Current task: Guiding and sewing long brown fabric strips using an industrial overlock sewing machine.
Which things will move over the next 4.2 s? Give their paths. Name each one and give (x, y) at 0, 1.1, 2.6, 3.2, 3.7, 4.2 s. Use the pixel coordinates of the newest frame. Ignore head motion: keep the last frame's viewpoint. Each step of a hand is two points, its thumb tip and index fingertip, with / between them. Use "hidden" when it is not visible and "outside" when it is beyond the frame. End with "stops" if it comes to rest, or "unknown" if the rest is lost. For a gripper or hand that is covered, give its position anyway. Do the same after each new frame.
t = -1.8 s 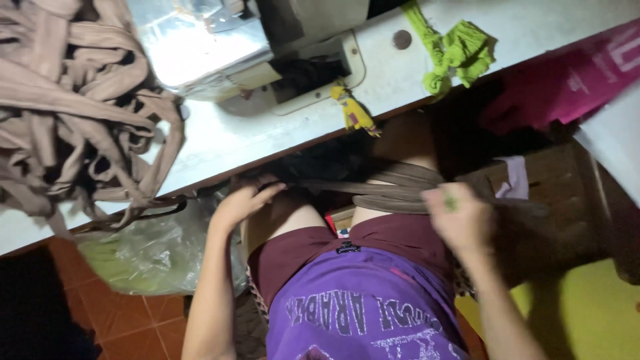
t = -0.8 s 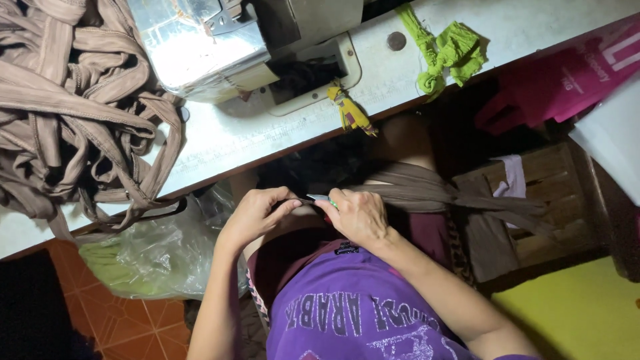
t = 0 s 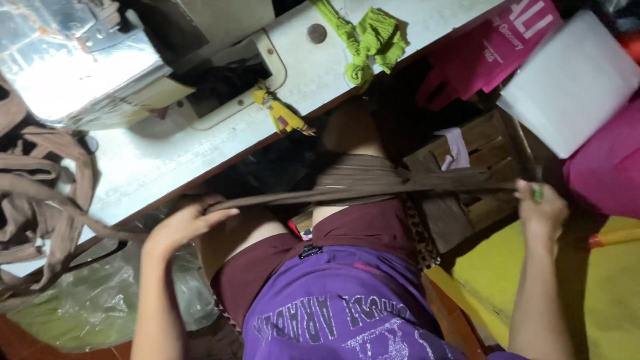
green-handled thread snips: (537, 193) (429, 200) (480, 207) (476, 206) (472, 205) (491, 214)
long brown fabric strip: (360, 192) (299, 208) (317, 203) stops
left hand: (231, 216)/(233, 208) (209, 258)/(209, 232) (196, 228)/(196, 223) (208, 225)/(207, 222) stops
right hand: (519, 182)/(523, 189) (422, 202)/(421, 184) (467, 202)/(471, 212) (462, 205)/(471, 209) (459, 204)/(463, 216) (471, 214)/(477, 212)

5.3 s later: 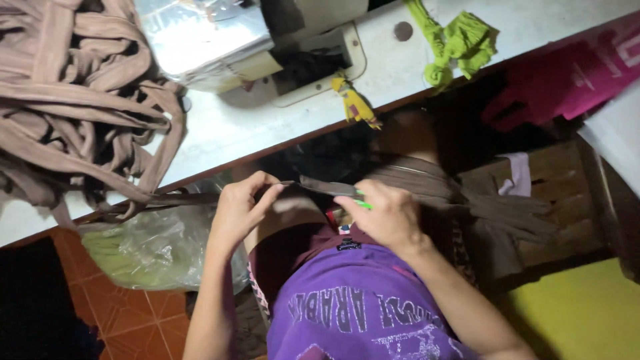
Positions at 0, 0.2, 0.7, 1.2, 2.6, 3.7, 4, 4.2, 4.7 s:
green-handled thread snips: (354, 200) (320, 193) (352, 197) (636, 245) (327, 196) outside (591, 244) (586, 240) (411, 202)
long brown fabric strip: (305, 183) (293, 187) (255, 212) (417, 206) (286, 185) (418, 203) (399, 195) (393, 200) (318, 181)
left hand: (281, 187)/(281, 187) (279, 192)/(281, 193) (326, 204)/(329, 196) (273, 188)/(275, 184) (259, 195)/(262, 196) (267, 182)/(257, 180) (266, 173)/(264, 171) (250, 188)/(258, 186) (277, 197)/(281, 202)
right hand: (344, 200)/(358, 191) (311, 199)/(329, 194) (331, 210)/(334, 199) (614, 233)/(620, 240) (317, 200)/(332, 188) (618, 231)/(622, 244) (569, 234)/(576, 241) (563, 231)/(573, 240) (397, 192)/(408, 184)

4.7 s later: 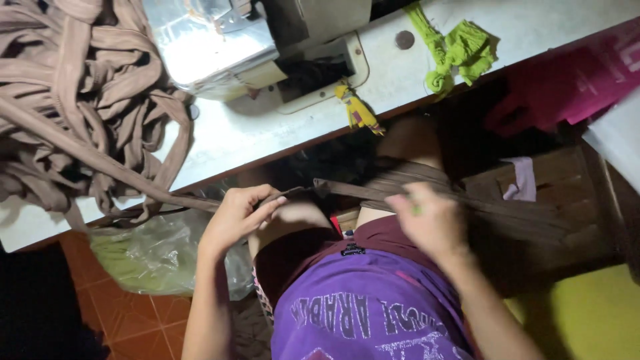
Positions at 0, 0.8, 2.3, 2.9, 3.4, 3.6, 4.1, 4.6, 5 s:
green-handled thread snips: (414, 207) (378, 209) (323, 196) (364, 215) outside (621, 256) (432, 209) (336, 198) (419, 205)
long brown fabric strip: (320, 186) (269, 205) (302, 201) (267, 204) (433, 183) (424, 184) (332, 183) (309, 197) (361, 217)
left hand: (280, 202)/(284, 208) (337, 217)/(331, 219) (293, 210)/(278, 220) (328, 225)/(318, 229) (279, 191)/(284, 183) (282, 185)/(280, 173) (296, 195)/(297, 204) (299, 203)/(296, 212) (343, 220)/(331, 229)
right hand: (399, 198)/(411, 189) (351, 217)/(355, 212) (318, 205)/(333, 199) (338, 224)/(340, 209) (619, 236)/(633, 251) (599, 251)/(615, 268) (418, 198)/(428, 193) (333, 204)/(347, 200) (391, 204)/(392, 212)

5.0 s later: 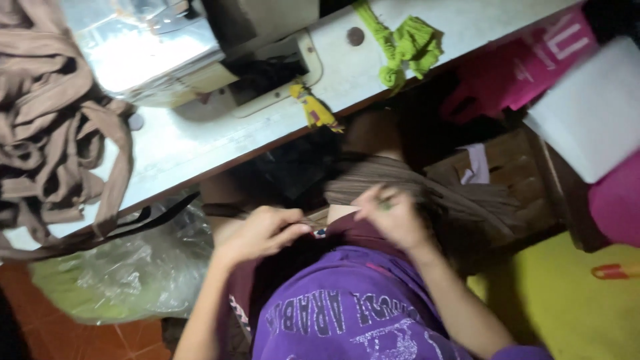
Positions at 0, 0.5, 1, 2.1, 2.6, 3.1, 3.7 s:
green-handled thread snips: (384, 200) (444, 201) (573, 235) (310, 198) (389, 195) (483, 215) (557, 230)
long brown fabric strip: (328, 218) (371, 208) (390, 187) (180, 233) (329, 204) (312, 207) (365, 196)
left hand: (310, 224)/(298, 234) (345, 219)/(336, 223) (255, 186)/(249, 179) (269, 204)/(267, 212) (312, 219)/(297, 228) (243, 203)/(245, 206) (235, 196)/(246, 185)
right hand: (357, 202)/(359, 210) (419, 204)/(429, 206) (553, 225)/(555, 228) (299, 205)/(311, 196) (370, 194)/(370, 194) unknown

